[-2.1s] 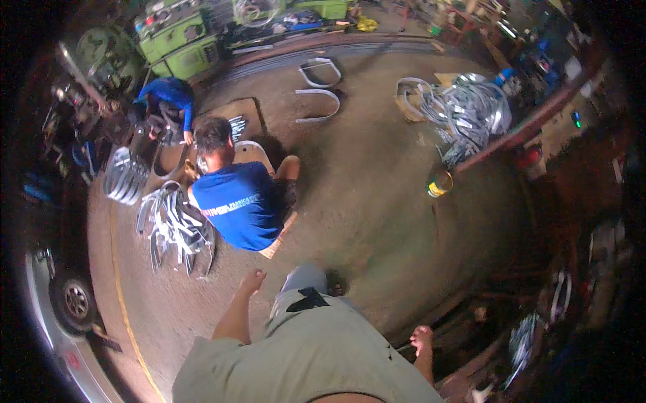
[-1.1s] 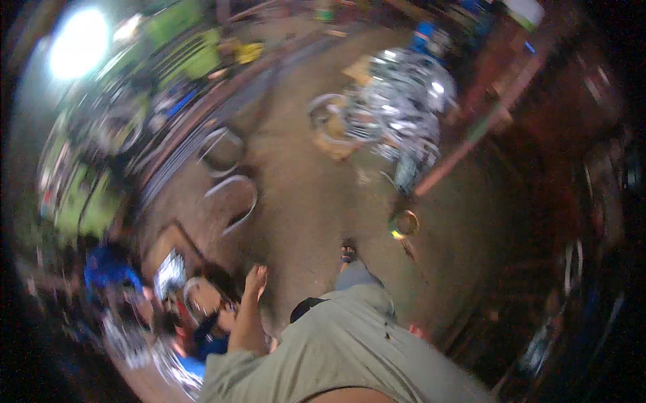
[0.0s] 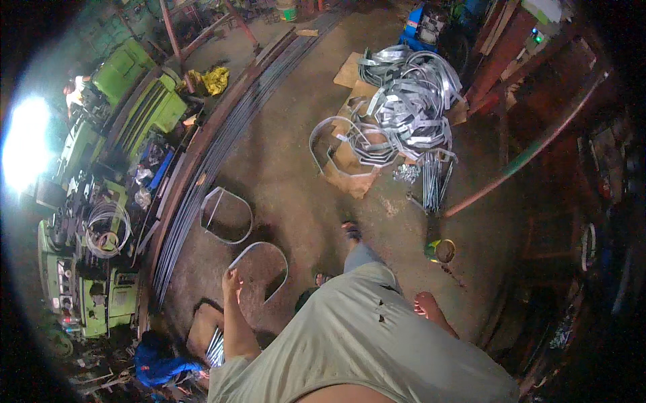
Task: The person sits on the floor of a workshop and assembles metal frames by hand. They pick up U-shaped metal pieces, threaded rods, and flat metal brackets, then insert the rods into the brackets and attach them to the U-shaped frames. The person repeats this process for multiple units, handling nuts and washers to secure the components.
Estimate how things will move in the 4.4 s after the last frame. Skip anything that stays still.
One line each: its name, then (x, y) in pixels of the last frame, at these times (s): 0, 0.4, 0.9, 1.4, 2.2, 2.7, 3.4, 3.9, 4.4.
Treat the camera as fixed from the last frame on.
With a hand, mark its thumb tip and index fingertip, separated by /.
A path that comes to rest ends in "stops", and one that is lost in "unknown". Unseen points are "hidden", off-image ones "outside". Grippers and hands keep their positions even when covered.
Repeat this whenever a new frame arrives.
assembled metal hanger frame with cross rod: (226, 215) (226, 215) (226, 215) (226, 215) (226, 215) (226, 215) (232, 226) (223, 242) (211, 252)
U-shaped metal strap: (262, 269) (262, 269) (262, 269) (262, 269) (262, 269) (262, 269) (264, 264) (279, 288) (282, 291)
left hand: (235, 269)/(236, 271) (281, 310)/(283, 311) (340, 315)/(344, 319) (244, 287)/(248, 289) (237, 234)/(242, 240) (265, 221)/(275, 226) (260, 241)/(259, 250) (267, 263)/(271, 268) (250, 262)/(253, 264)
right hand: (414, 296)/(416, 299) (409, 232)/(413, 232) (343, 136)/(344, 137) (312, 156)/(315, 156) (230, 147)/(233, 145) (230, 187)/(236, 184) (232, 188)/(235, 186) (226, 208)/(231, 203) (213, 220)/(219, 216)

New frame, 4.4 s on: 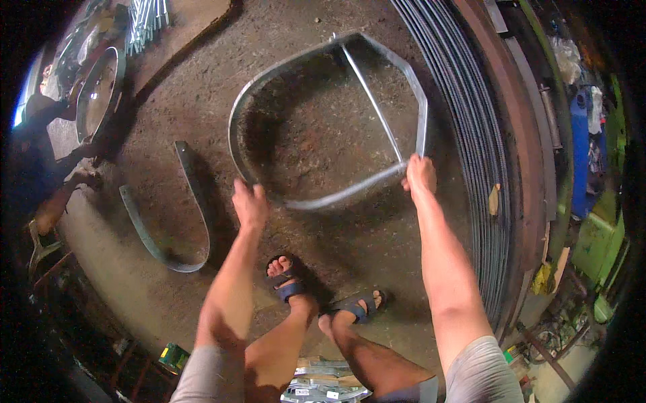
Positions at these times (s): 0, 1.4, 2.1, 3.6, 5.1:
assembled metal hanger frame with cross rod: (329, 123) (322, 89) (322, 89) (346, 110) (354, 123)
left hand: (258, 185)/(251, 185) (253, 337)/(247, 324) outside (317, 193)/(311, 182) outside
right hand: (415, 155)/(410, 173) (448, 369)/(451, 370) (496, 353)/(499, 350) (405, 168)/(425, 150) (427, 391)/(452, 371)

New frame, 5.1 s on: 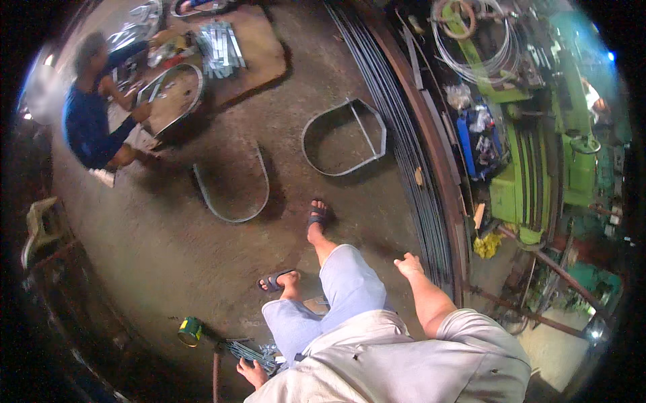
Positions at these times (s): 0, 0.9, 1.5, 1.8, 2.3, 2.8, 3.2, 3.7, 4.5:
angular flat metal bracket: hidden hidden (305, 345) (305, 345) (305, 345) (298, 316) (270, 307) (254, 300) (254, 300)
left hand: (255, 360)/(240, 355) (254, 353)/(258, 354) (267, 313)/(272, 308) (262, 331)/(265, 323) (236, 338)/(238, 333) (237, 322)/(244, 313) (223, 343)/(232, 332) (223, 333)/(233, 329) (233, 321)/(239, 321)
right hand: (397, 262)/(408, 255) (242, 181)/(252, 170) (104, 304)/(104, 299) (152, 360)/(151, 357) (251, 361)/(253, 358) (297, 314)/(301, 315) (264, 309)/(269, 309) (262, 346)/(263, 351) (260, 361)/(258, 358)

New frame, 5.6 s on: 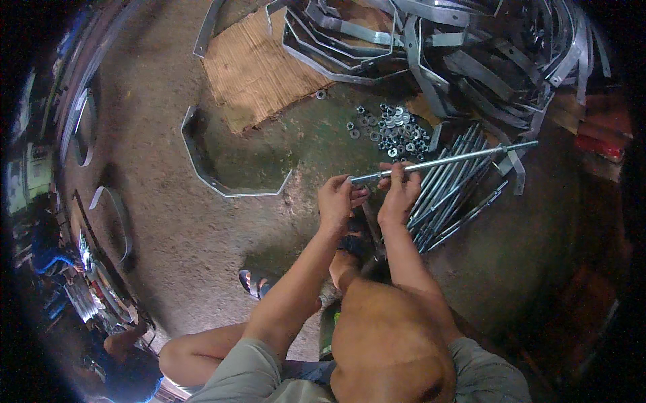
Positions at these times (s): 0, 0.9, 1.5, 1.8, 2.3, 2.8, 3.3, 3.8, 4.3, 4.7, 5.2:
angular flat metal bracket: (214, 187) (214, 187) (214, 187) (214, 187) (214, 187) (214, 187) (214, 187) (214, 187) (214, 187) (220, 191) (275, 238)
threaded rod with nuts: (442, 161) (386, 165) (309, 182) (311, 199) (311, 197) (302, 213) (305, 207) (303, 203) (313, 194) (316, 155) (288, 154)
small metal washer: hidden hidden hidden hidden (362, 136) (349, 153) (350, 149) (348, 148) hidden hidden hidden
left hand: (349, 179)/(349, 176) (317, 195)/(308, 193) (278, 229)/(276, 228) (286, 247)/(281, 248) (283, 242)/(281, 243) (272, 258)/(270, 257) (271, 254)/(267, 253) (269, 250)/(265, 248) (275, 236)/(270, 231) (244, 199)/(241, 187) (308, 227)/(302, 221)
right hand: (398, 162)/(398, 164) (331, 183)/(332, 182) (372, 143)/(376, 134) (374, 139)/(374, 130) (369, 144)/(367, 135) (352, 152)/(352, 146) (351, 147)/(352, 145) (348, 150)/(348, 148) (365, 141)/(362, 142) (403, 128)/(394, 129) (365, 129)/(362, 132)

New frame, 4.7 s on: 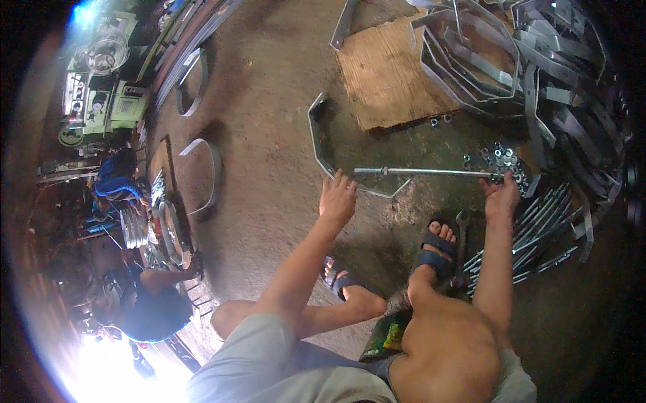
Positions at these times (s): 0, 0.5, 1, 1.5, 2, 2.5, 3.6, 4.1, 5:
angular flat metal bracket: (334, 178) (372, 236) (377, 242) (374, 243) (371, 241) (379, 242) (369, 241) (378, 240) (377, 241)
threaded rod with nuts: (429, 172) (405, 163) (394, 184) (377, 190) (372, 195) (376, 197) stops
left hand: (353, 193)/(353, 181) (403, 236)/(399, 228) (332, 203)/(315, 193) (326, 204)/(311, 193) (399, 203)/(398, 187) (406, 201)/(408, 192) (404, 200)/(408, 195) stops
right hand: (508, 168)/(500, 167) (478, 161)/(474, 162) (459, 171)/(457, 171) (436, 179)/(433, 181) (425, 190)/(422, 191) (448, 202)/(449, 197) (441, 204)/(444, 197) (451, 207)/(453, 197) (447, 210)/(448, 202)

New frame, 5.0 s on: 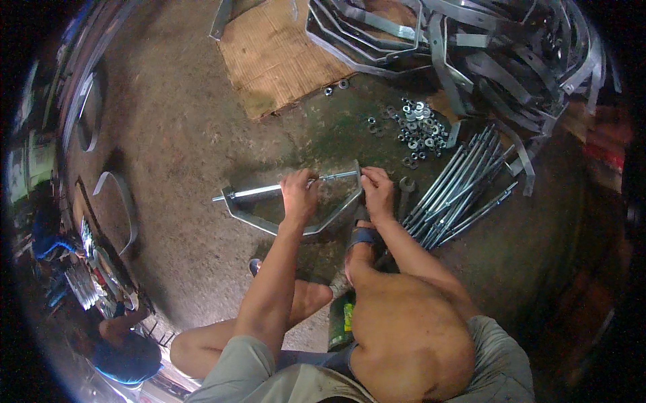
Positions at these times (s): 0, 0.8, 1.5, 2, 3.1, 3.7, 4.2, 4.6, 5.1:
angular flat metal bracket: (297, 232) (295, 231) (297, 230) (297, 231) (303, 231) (303, 231) (301, 231) (285, 234) (278, 228)
threaded rod with nuts: (285, 186) (285, 183) (285, 184) (284, 185) (286, 186) (286, 186) (299, 181) (310, 180) (301, 179)
left hand: (319, 182)/(315, 178) (316, 176)/(311, 169) (317, 177)/(313, 172) (318, 179)/(314, 176) (324, 180)/(320, 175) (324, 179)/(322, 174) (340, 174)/(336, 168) (319, 195)/(310, 179) (244, 226)/(236, 214)
right hand: (364, 179)/(363, 170) (364, 178)/(363, 171) (362, 181)/(363, 171) (359, 182)/(362, 172) (365, 180)/(366, 172) (363, 182)/(364, 173) (359, 181)/(370, 163) (378, 160)/(391, 148) (549, 20)/(560, 20)

